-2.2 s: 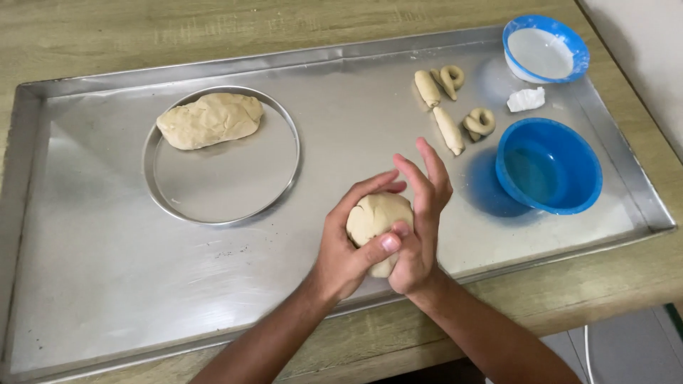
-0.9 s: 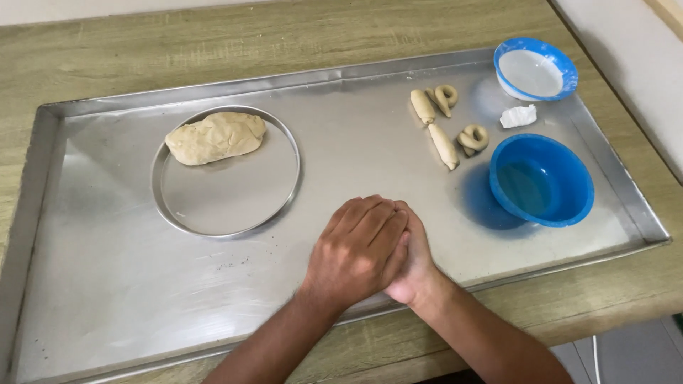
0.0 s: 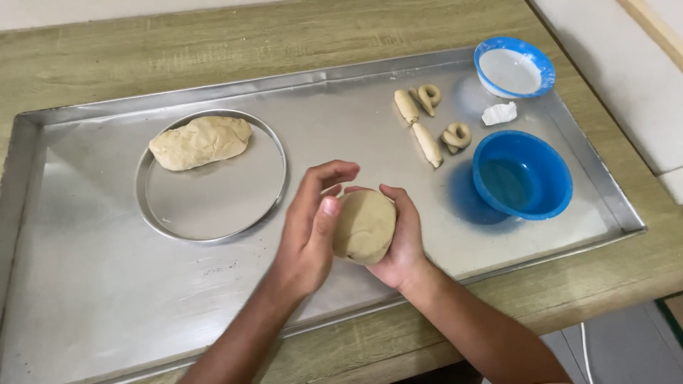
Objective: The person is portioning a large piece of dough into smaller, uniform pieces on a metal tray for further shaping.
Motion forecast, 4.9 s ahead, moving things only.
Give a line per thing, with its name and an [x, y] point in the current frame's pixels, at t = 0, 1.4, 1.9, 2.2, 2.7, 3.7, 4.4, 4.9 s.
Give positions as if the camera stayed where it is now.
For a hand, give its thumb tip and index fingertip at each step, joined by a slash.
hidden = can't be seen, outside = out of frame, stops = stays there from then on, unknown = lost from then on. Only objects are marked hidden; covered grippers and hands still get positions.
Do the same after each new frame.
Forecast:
large dough ball: [364, 226] [338, 252] [342, 244] [373, 230] [342, 215] [330, 199] [358, 219] [386, 211]
left hand: [328, 193]/[352, 163] [346, 283]/[320, 232] [328, 219]/[331, 201] [336, 178]/[348, 165] [353, 183]/[348, 169] [340, 194]/[314, 164] [401, 232]/[353, 183] [339, 178]/[370, 181]
right hand: [380, 189]/[348, 190] [350, 311]/[334, 218] [323, 243]/[331, 198] [380, 182]/[361, 195] [371, 150]/[337, 144] [413, 158]/[366, 133] [430, 172]/[392, 132] [430, 181]/[378, 155]

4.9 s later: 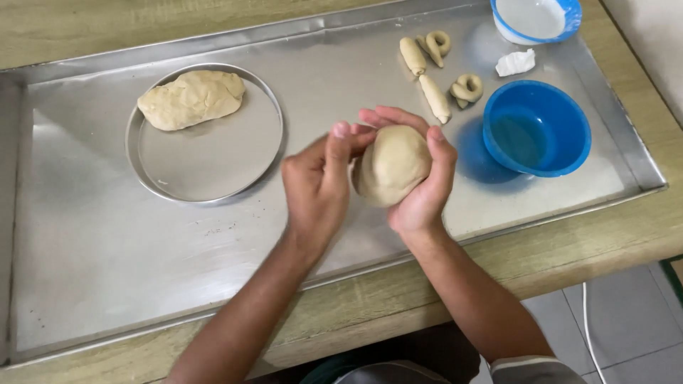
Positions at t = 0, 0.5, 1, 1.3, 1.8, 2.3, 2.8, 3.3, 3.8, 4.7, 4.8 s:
large dough ball: [393, 164] [395, 186] [350, 142] [354, 177] [377, 165] [392, 148] [377, 186] [356, 219] [347, 207] [352, 180] [336, 191]
left hand: [342, 128]/[375, 131] [430, 226]/[381, 132] [296, 130]/[326, 101] [303, 138]/[327, 86] [414, 183]/[379, 133] [404, 177]/[371, 114] [415, 173]/[378, 173] [381, 159]/[361, 178] [319, 129]/[341, 179] [367, 235]/[337, 172] [339, 232]/[318, 176]
right hand: [442, 130]/[384, 104] [470, 109]/[431, 69] [392, 163]/[372, 109] [431, 176]/[365, 104] [456, 115]/[398, 82] [438, 110]/[358, 100] [428, 131]/[365, 120] [386, 147]/[340, 168] [322, 241]/[320, 195] [341, 186]/[352, 135] [346, 189]/[346, 151]

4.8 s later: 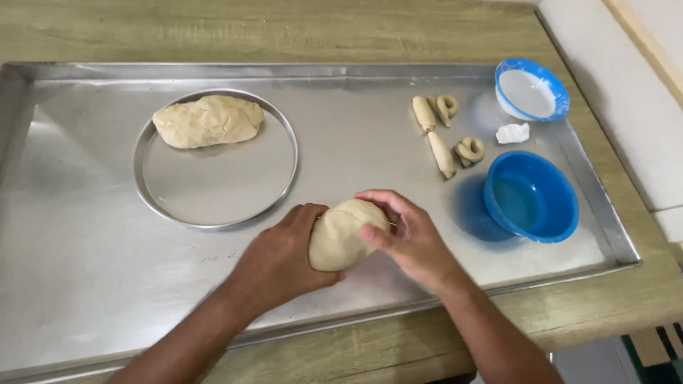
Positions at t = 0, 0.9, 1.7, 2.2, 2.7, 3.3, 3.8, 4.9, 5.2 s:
large dough ball: [346, 234] [345, 250] [350, 251] [359, 246] [360, 248] [358, 250] [361, 249] [361, 254] [363, 257]
left hand: [343, 275]/[328, 215] [353, 274]/[329, 227] [355, 256]/[336, 226] [352, 252]/[338, 227] [353, 257]/[348, 227] [352, 260]/[348, 228] [354, 256]/[345, 228] [354, 262]/[348, 235] [356, 265]/[347, 238]
right hand: [359, 234]/[360, 195] [342, 201]/[365, 232] [342, 203]/[372, 230] [364, 194]/[379, 218] [363, 225]/[371, 233] [371, 242]/[376, 244] [379, 224]/[380, 231] [374, 242]/[369, 235] [380, 243]/[379, 243]

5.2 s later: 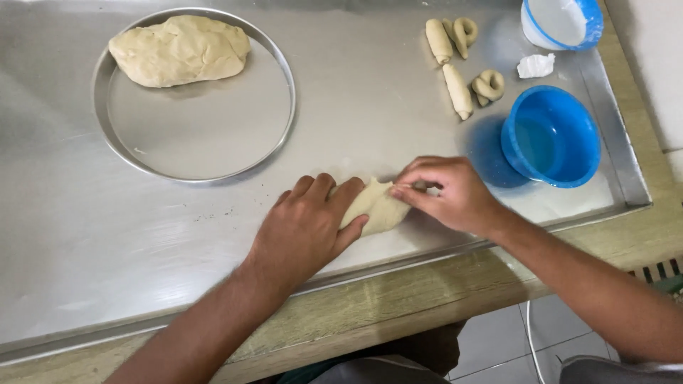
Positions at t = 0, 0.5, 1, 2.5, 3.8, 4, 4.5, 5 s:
small dough lump: hidden hidden hidden hidden hidden hidden [435, 218] [461, 201]
left hand: [368, 215]/[355, 186] [368, 219]/[354, 189] [368, 218]/[353, 189] [378, 207]/[372, 199] [378, 208]/[369, 205] [377, 207]/[368, 204] [376, 207]/[370, 202] [376, 207]/[365, 206]
right hand: [392, 191]/[391, 191] [388, 226]/[393, 200] [401, 197]/[398, 207] [388, 221]/[404, 225] [382, 234]/[387, 217] [391, 230]/[391, 217] [414, 220]/[421, 234] [412, 226]/[421, 226]

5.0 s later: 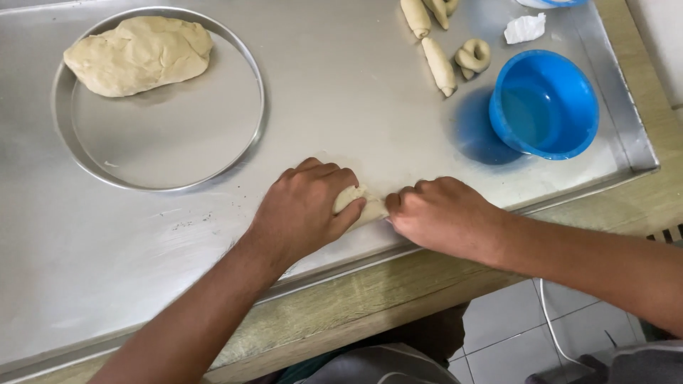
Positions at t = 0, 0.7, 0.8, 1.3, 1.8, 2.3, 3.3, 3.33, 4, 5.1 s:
small dough lump: [448, 184] [488, 152] [478, 143] [470, 128] [491, 115] [490, 118] [472, 132] [473, 129] [412, 141] [421, 130]
left hand: [359, 198]/[349, 197] [361, 203]/[346, 195] [361, 202]/[346, 194] [359, 204]/[345, 194] [359, 206]/[342, 200] [361, 204]/[350, 195] [357, 208]/[347, 195] [358, 207]/[347, 196] [370, 206]/[355, 171] [347, 233]/[324, 189]
right hand: [401, 213]/[411, 212] [464, 181]/[464, 156] [449, 158]/[441, 119] [501, 38]/[492, 117] [493, 85]/[489, 46] [489, 89]/[470, 54] [467, 101]/[461, 57] [479, 91]/[462, 73] [397, 149]/[383, 108] [397, 209]/[414, 215]

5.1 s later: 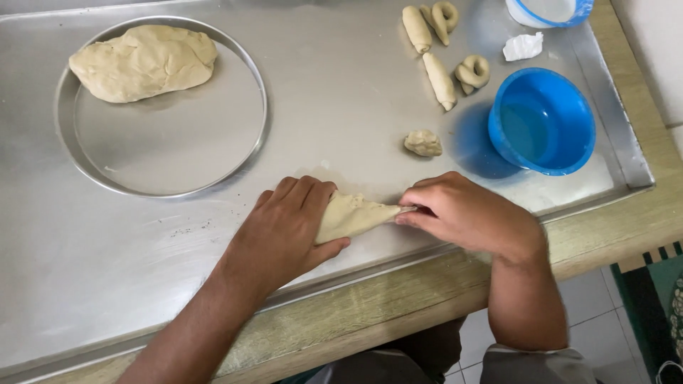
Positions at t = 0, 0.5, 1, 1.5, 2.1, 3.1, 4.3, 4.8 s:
large dough ball: [348, 215] [346, 214] [345, 218] [345, 217] [340, 218] [353, 234] [382, 216] [390, 225]
left hand: [347, 244]/[325, 199] [346, 244]/[327, 193] [344, 246]/[326, 197] [344, 245]/[326, 197] [347, 262]/[328, 158] [370, 250]/[363, 206] [433, 278]/[414, 209] [420, 237]/[412, 189]
right hand: [397, 221]/[414, 227] [469, 126]/[475, 121] [408, 143]/[423, 136] [431, 138]/[438, 138] [434, 134]/[430, 132] [357, 252]/[318, 177] [382, 164]/[367, 174] [399, 154]/[314, 161]

